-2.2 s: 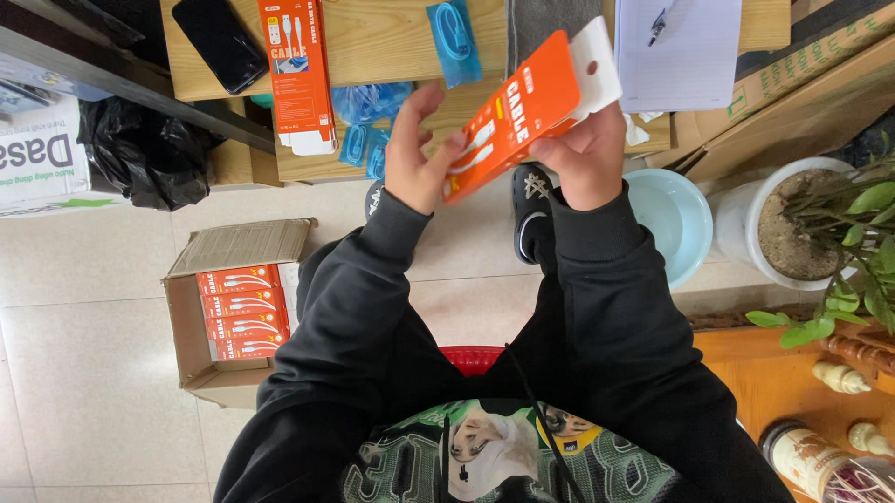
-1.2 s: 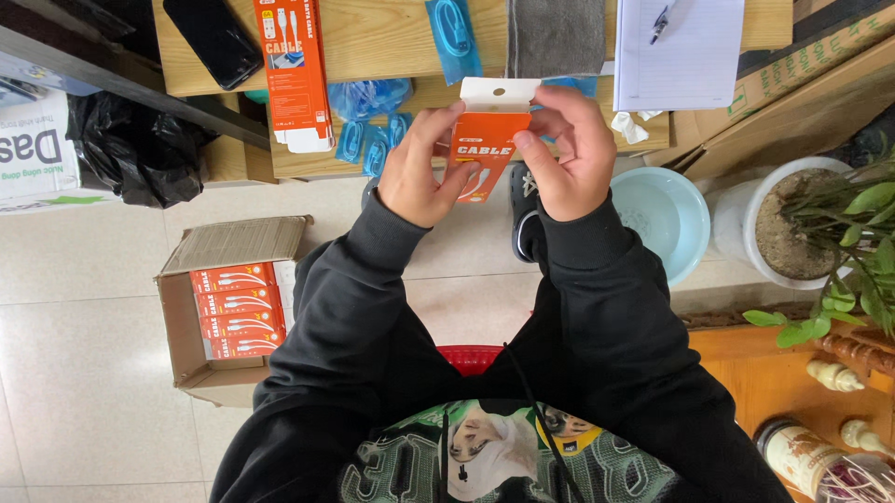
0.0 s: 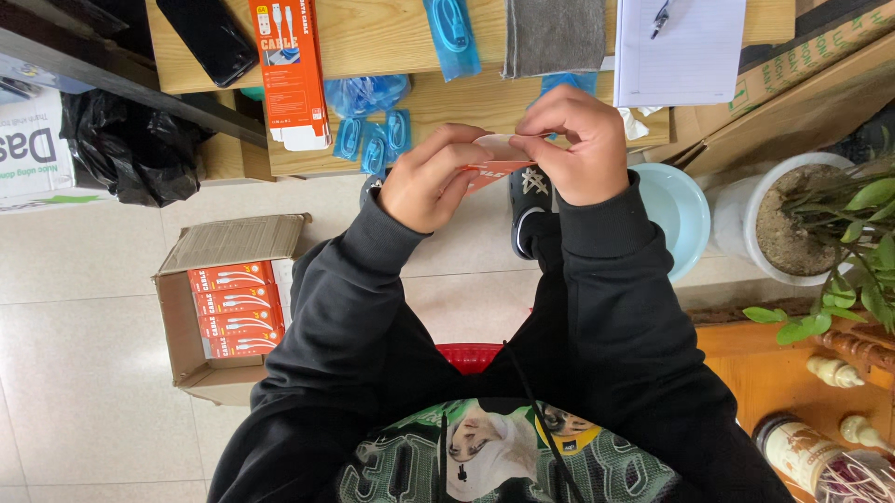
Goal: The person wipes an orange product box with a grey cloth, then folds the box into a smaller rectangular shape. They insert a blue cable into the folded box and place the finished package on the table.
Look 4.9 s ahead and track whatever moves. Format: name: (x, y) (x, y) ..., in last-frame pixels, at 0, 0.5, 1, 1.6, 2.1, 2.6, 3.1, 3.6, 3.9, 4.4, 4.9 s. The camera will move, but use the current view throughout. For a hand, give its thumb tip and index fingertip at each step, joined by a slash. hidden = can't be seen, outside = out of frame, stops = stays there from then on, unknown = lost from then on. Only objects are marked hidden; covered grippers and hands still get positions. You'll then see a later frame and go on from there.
orange cable box: (489, 165) (477, 175) (482, 159) (489, 158) (488, 148) (485, 144) (476, 174) (479, 189) (478, 187) (490, 156) (469, 184)
left hand: (462, 161)/(485, 156) (462, 164)/(472, 144) (469, 160)/(480, 157) (481, 164)/(489, 158) (467, 154)/(480, 148) (455, 150)/(482, 151) (464, 164)/(461, 136) (469, 176)/(465, 153) (472, 176)/(474, 159) (483, 182)/(480, 155) (459, 174)/(452, 177)
right hand: (511, 134)/(522, 139) (514, 145)/(507, 135) (513, 139)/(507, 123) (505, 161)/(506, 134) (504, 157)/(505, 125) (513, 136)/(512, 122) (504, 144)/(499, 124) (509, 157)/(518, 142) (508, 135)/(507, 139) (505, 144)/(500, 150) (481, 167)/(484, 179)

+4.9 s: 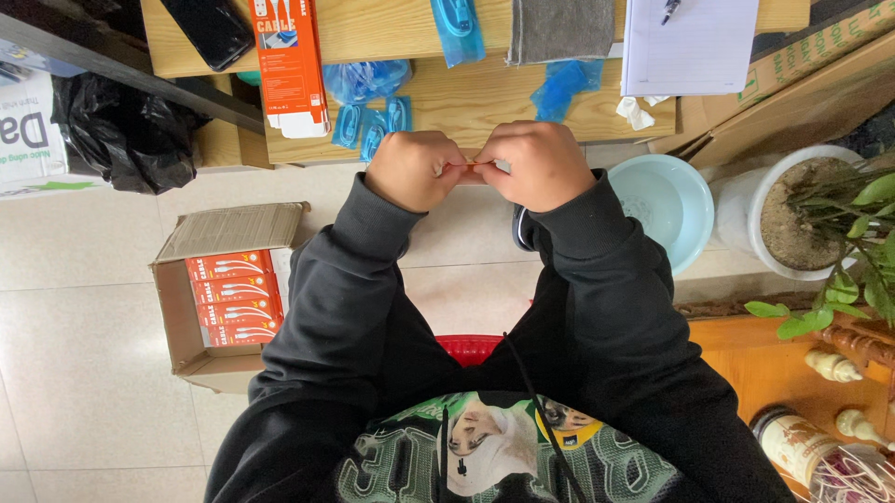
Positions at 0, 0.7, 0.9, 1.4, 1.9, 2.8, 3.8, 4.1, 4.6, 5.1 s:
orange cable box: (471, 173) (473, 164) (474, 164) (478, 210) (474, 167) (467, 172) (466, 230) (461, 223) (466, 177) (433, 145)
left hand: (461, 163)/(454, 166) (452, 159)/(453, 159) (455, 158)/(459, 157) (468, 168)/(475, 169) (458, 159)/(463, 156) (458, 175)/(458, 163) (473, 173)/(474, 185) (468, 169)/(474, 179) (460, 139)/(479, 120) (431, 130)/(422, 77)
right hand: (484, 156)/(487, 168) (493, 148)/(494, 160) (493, 149)/(491, 155) (487, 162)/(487, 171) (490, 156)/(491, 159) (486, 162)/(490, 170) (482, 178)/(474, 184) (488, 181)/(471, 183) (503, 137)/(497, 143) (499, 43)/(498, 43)

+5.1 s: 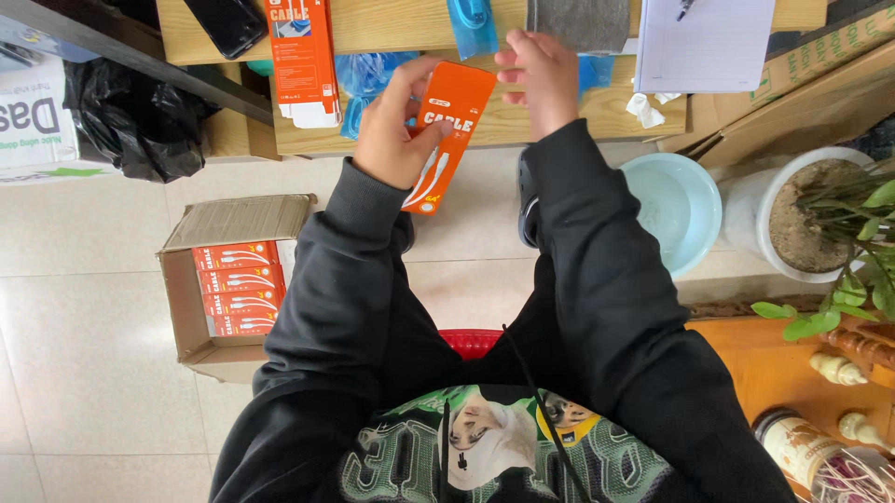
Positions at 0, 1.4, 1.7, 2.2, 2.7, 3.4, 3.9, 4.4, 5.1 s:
orange cable box: (446, 136) (465, 118) (440, 123) (470, 125) (467, 110) (485, 120) (492, 127) (490, 147) (497, 147)
cable in blue plastic bag: (473, 18) (544, 84) (528, 105) (506, 117) (495, 127) hidden hidden hidden hidden
left hand: (444, 121)/(438, 67) (459, 117)/(471, 100) (461, 123)/(481, 111) (477, 132)/(468, 114) (471, 121)/(469, 125) (465, 127)/(467, 125) (501, 138)/(491, 110) (509, 152)/(496, 112) (516, 159)/(512, 132)
right hand: (515, 34)/(513, 35) (602, 64)/(615, 77) (575, 86)/(578, 97) (530, 129)/(537, 96) (524, 135)/(514, 120) (526, 124)/(528, 109) (509, 123)/(512, 102) (523, 124)/(519, 113) (512, 141)/(513, 125)

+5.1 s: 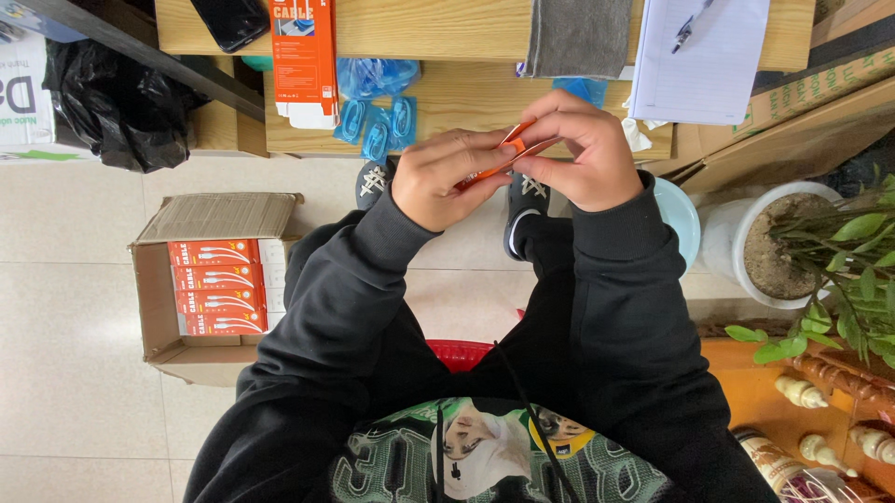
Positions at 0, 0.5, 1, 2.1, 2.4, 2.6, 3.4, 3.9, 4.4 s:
orange cable box: (496, 165) (479, 187) (499, 199) (476, 190) (472, 190) (468, 191) (484, 184) stops
left hand: (515, 178)/(514, 152) (506, 169)/(505, 150) (501, 170)/(488, 153) (481, 154)/(484, 124) (484, 155)/(483, 132) (480, 154)/(480, 127) (480, 150)/(477, 129) stops
right hand: (511, 160)/(513, 145) (503, 161)/(521, 148) (521, 141)/(524, 131) (508, 159)/(515, 129) (506, 160)/(511, 137) (499, 160)/(500, 139) (511, 140)/(518, 139) stops

